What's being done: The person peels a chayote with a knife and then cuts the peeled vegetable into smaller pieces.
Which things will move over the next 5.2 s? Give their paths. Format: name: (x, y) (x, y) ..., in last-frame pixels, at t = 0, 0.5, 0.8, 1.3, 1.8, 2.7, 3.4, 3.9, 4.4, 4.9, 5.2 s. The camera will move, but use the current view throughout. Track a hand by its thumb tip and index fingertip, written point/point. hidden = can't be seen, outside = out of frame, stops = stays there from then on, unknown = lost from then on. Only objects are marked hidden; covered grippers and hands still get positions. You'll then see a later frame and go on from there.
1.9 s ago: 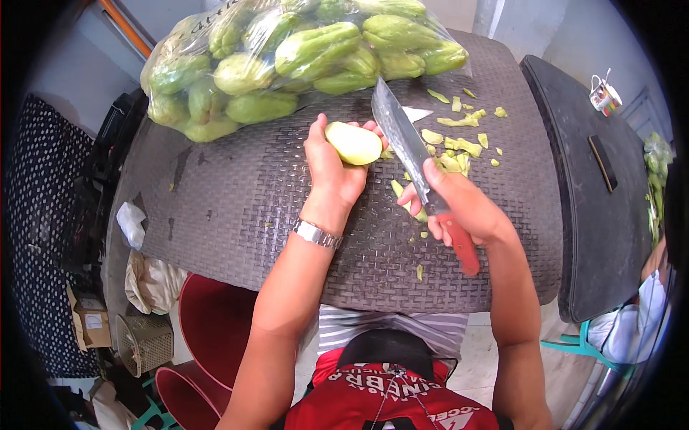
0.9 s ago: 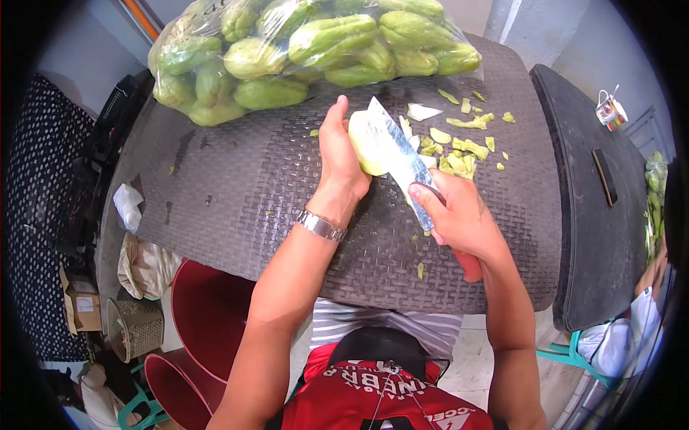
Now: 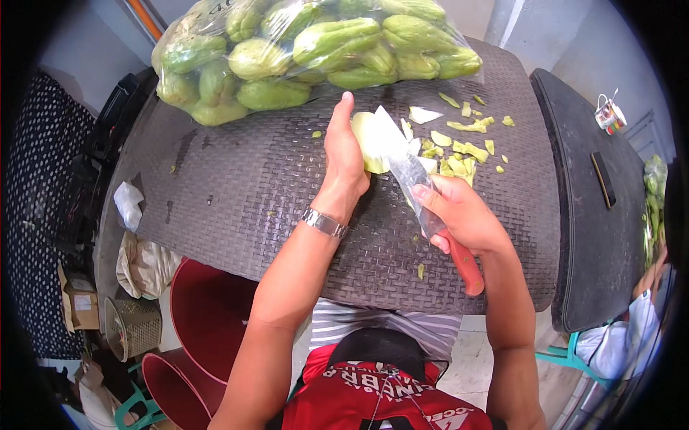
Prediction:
large knife with red handle: (419, 189) (414, 188) (417, 188) (455, 141) (463, 147) (486, 146) (474, 119) (483, 131) (472, 125) (455, 132) (460, 129)
peeled pale chayote: (370, 142) (359, 136) (363, 138) (383, 142) (410, 164) (421, 179) (170, 256) (247, 302) hidden hidden hidden
left hand: (342, 94)/(381, 115) (327, 94)/(363, 109) (330, 95)/(368, 112) (355, 94)/(391, 122) (389, 111)/(415, 139) (403, 120)/(430, 149) (136, 235)/(156, 228) (200, 278)/(196, 286) (320, 137)/(312, 128) (347, 111)/(332, 90) (363, 111)/(353, 80)
right hand: (416, 189)/(413, 204) (411, 197)/(412, 206) (412, 192)/(413, 206) (447, 157)/(455, 166) (439, 164)/(466, 153) (458, 151)/(483, 146) (479, 146)/(483, 123) (490, 148)/(494, 158) (473, 148)/(491, 155) (455, 153)/(476, 155) (460, 152)/(482, 156)

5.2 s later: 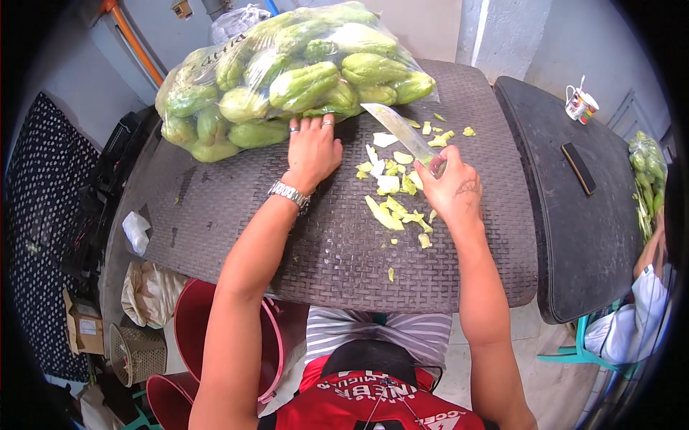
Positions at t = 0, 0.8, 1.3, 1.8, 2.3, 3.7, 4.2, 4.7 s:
large knife with red handle: (418, 146) (400, 157) (378, 176) (380, 167) (384, 164) (412, 164) (410, 157) (446, 164)
clear plastic bag of chayotes: (286, 83) (286, 83) (281, 85) (274, 88) stops
left hand: (335, 143)/(324, 116) (335, 142)/(331, 117) (323, 139)/(318, 112) (319, 145)/(319, 127) (319, 147)/(321, 133) (323, 150)/(322, 136) (322, 153)/(321, 148) (329, 141)/(322, 132)
right hand: (420, 167)/(442, 167) (406, 182)/(424, 164) (365, 187)/(385, 180) (360, 171)/(368, 173) (371, 167)/(373, 169) (398, 176)/(411, 170) (398, 166)/(410, 159) (432, 177)/(447, 173)

